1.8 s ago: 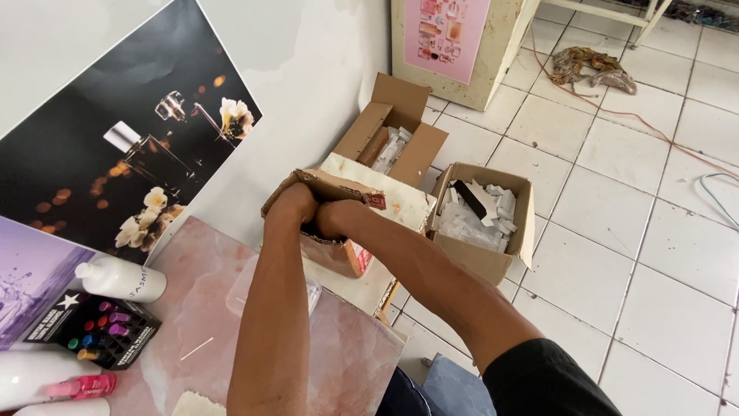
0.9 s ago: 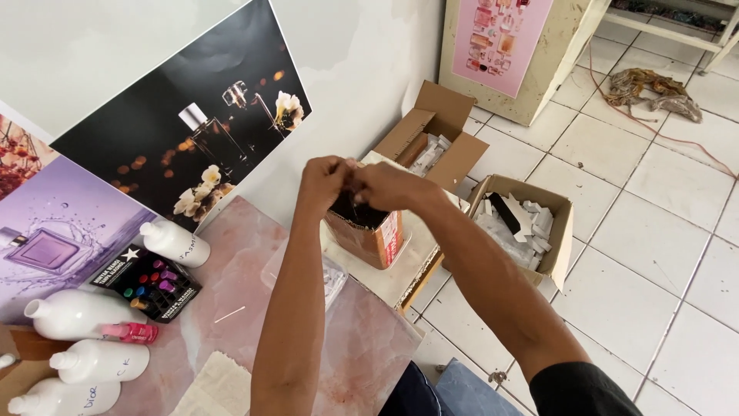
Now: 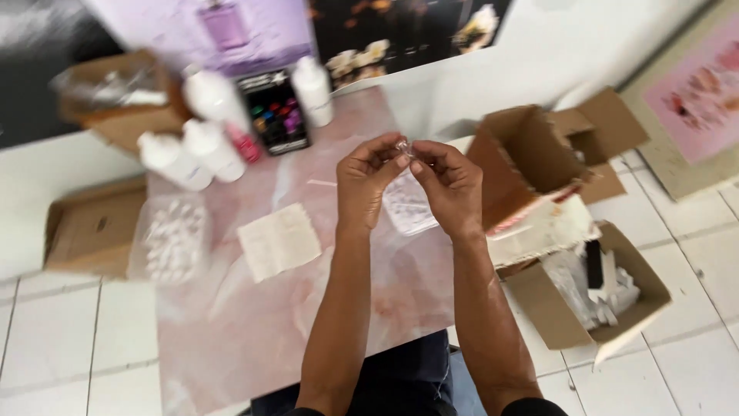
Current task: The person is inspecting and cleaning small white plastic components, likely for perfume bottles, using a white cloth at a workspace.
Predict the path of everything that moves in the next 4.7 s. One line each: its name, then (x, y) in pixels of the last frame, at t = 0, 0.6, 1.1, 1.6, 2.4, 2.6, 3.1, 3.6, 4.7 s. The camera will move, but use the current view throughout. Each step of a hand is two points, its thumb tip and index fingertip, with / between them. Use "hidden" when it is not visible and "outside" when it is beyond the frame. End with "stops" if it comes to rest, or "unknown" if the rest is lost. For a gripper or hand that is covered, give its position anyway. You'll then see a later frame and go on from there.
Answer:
small clear glass vial: (404, 149) (284, 242) (278, 239) (280, 243) (285, 245) (286, 243) (282, 245) (274, 240) hidden
white cloth: (278, 242) (278, 242) (278, 242) (278, 242) (278, 242) (278, 242) (305, 241) (307, 246) (293, 242)
left hand: (411, 160)/(399, 137) (287, 246)/(281, 233) (278, 245)/(272, 232) (282, 246)/(277, 236) (284, 247)/(282, 238) (285, 248)/(281, 238) (284, 245)/(281, 237) (276, 240)/(271, 233) (290, 246)/(285, 240)
right hand: (413, 165)/(417, 143) (288, 247)/(286, 231) (280, 244)/(274, 234) (284, 245)/(276, 237) (293, 246)/(284, 241) (295, 245)/(286, 240) (308, 234)/(317, 218) (309, 236)/(315, 237) (287, 235)/(288, 238)

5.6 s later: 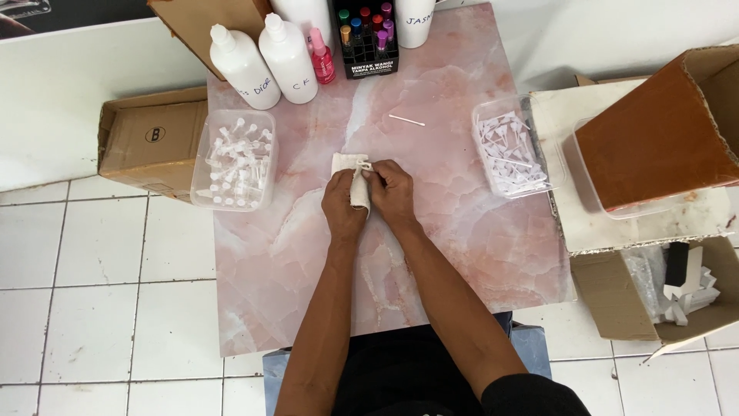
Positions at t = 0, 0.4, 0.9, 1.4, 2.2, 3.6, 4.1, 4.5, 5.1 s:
small clear glass vial: hidden hidden (349, 170) (349, 169) (350, 168) (338, 171) (333, 171) hidden hidden
white cloth: (357, 177) (360, 172) (363, 176) (355, 176) (362, 180) (360, 169) (344, 174) (339, 173) (351, 177)
left hand: (361, 179)/(362, 174) (358, 180)/(354, 169) (350, 176)/(347, 162) (353, 181)/(354, 170) (358, 170)/(346, 159) (347, 174)/(340, 161) (340, 170)/(334, 160) (342, 170)/(344, 163) (341, 170)/(338, 166)
right hand: (366, 169)/(363, 171) (351, 182)/(366, 160) (381, 162)/(371, 161) (363, 168)/(359, 162) (379, 157)/(365, 162) (362, 163)/(361, 151) (348, 174)/(340, 168) (353, 178)/(346, 168) (366, 168)/(351, 165)

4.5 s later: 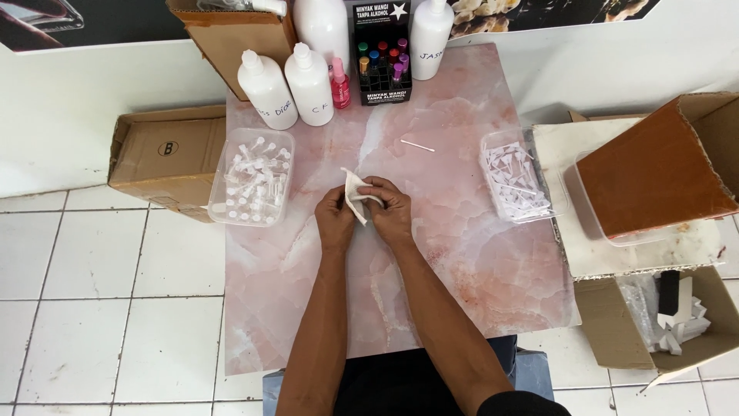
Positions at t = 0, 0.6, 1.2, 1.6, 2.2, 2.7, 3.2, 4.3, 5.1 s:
white cloth: (357, 194) (364, 198) (360, 190) (359, 196) (376, 187) (346, 191) (326, 191) (355, 174) (358, 177)
left hand: (354, 191)/(356, 184) (352, 191)/(350, 187) (353, 191)/(347, 184) (347, 190)/(342, 178) (351, 183)/(344, 164) (349, 181)/(344, 167) (341, 184)/(337, 173) (365, 171)/(357, 166) (365, 167)/(361, 159)
right hand: (363, 200)/(357, 190) (375, 190)/(360, 187) (367, 191)/(362, 182) (365, 192)/(356, 189) (401, 172)/(385, 165) (361, 162)/(357, 170) (345, 168)/(342, 166) (374, 151)/(368, 147) (368, 158)/(365, 154)

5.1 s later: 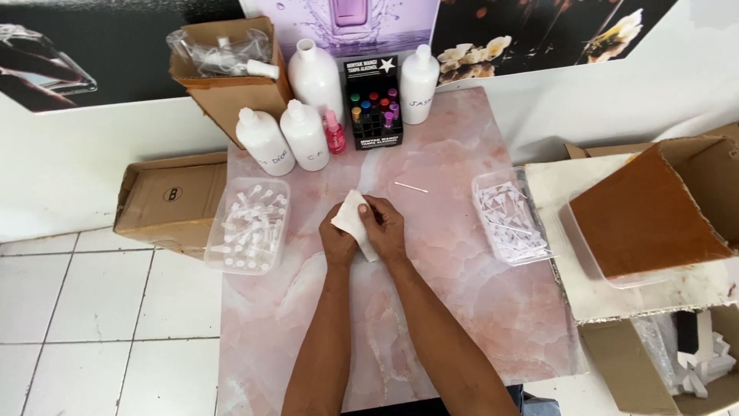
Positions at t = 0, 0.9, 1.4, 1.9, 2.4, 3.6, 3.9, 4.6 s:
white cloth: (353, 221) (360, 214) (359, 219) (353, 209) (359, 206) (362, 214) (354, 212) (363, 215)
left hand: (359, 211)/(356, 204) (360, 215)/(356, 205) (355, 210)/(347, 197) (352, 209)/(344, 194) (350, 212)/(355, 214) (348, 211)/(357, 204) (349, 209)/(354, 203) (353, 213)/(348, 208)

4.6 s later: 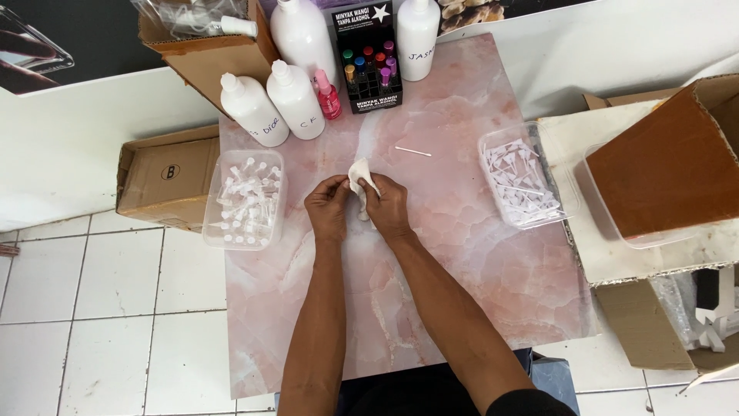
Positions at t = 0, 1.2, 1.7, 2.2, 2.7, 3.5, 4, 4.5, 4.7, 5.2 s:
small clear glass vial: hidden (345, 182) hidden hidden hidden hidden (354, 186) (355, 187) (358, 193) (358, 193)
white cloth: (361, 181) (371, 181) (354, 177) (361, 184) (381, 188) (357, 199) (362, 177) (361, 195) stops
left hand: (351, 180)/(346, 175) (343, 179)/(336, 164) (361, 187)/(343, 169) (349, 181)/(334, 166) (365, 177)/(360, 170) (330, 184)/(322, 160) (364, 186)/(358, 176) (368, 200)/(347, 171) (362, 194)/(340, 168) (467, 171)/(478, 162)
right hand: (361, 179)/(360, 177) (372, 168)/(370, 179) (359, 176)/(358, 171) (374, 172)/(371, 162) (403, 159)/(378, 155) (368, 175)/(364, 158) (363, 197)/(367, 171) (376, 193)/(368, 172) (375, 188)/(370, 169) (499, 156)/(496, 149)

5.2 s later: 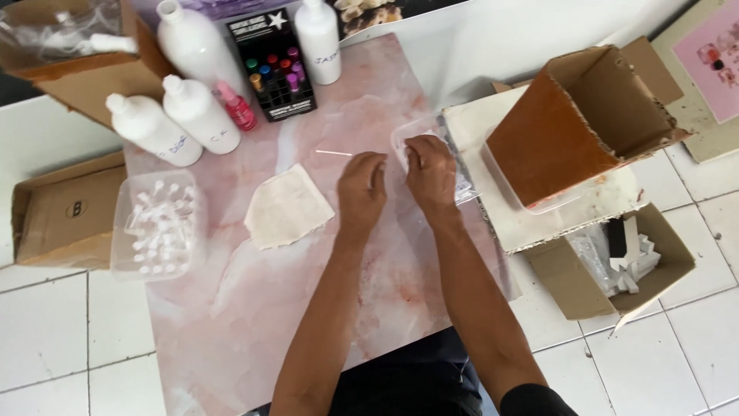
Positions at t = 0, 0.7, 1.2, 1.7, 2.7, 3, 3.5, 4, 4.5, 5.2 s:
small clear glass vial: (290, 206) (290, 206) (290, 206) (290, 206) (277, 205) (277, 205) (279, 204) (288, 208) (279, 208) (275, 207)
white cotton swab: (334, 153) (334, 153) (334, 153) (334, 153) (320, 157) (294, 194) (292, 200) (295, 203) (285, 206) (282, 204)
small white spray pump with tube: hidden hidden (418, 150) (332, 205) (331, 210) hidden hidden hidden hidden hidden
left hand: (379, 166)/(387, 157) (420, 174)/(425, 153) (407, 162)/(417, 147) (325, 213)/(326, 202) (282, 205)/(270, 196) (278, 207)/(268, 198) (278, 210)/(269, 199) (292, 210)/(283, 197) (278, 212)/(272, 197) (267, 209)/(267, 198)
right hand: (409, 148)/(405, 142) (432, 169)/(431, 165) (420, 154)/(418, 153) (336, 200)/(334, 197) (333, 167)/(332, 168) (312, 190)/(308, 194) (308, 194)/(304, 199) (300, 199)/(298, 201) (304, 203)/(290, 202) (295, 202)/(292, 205)

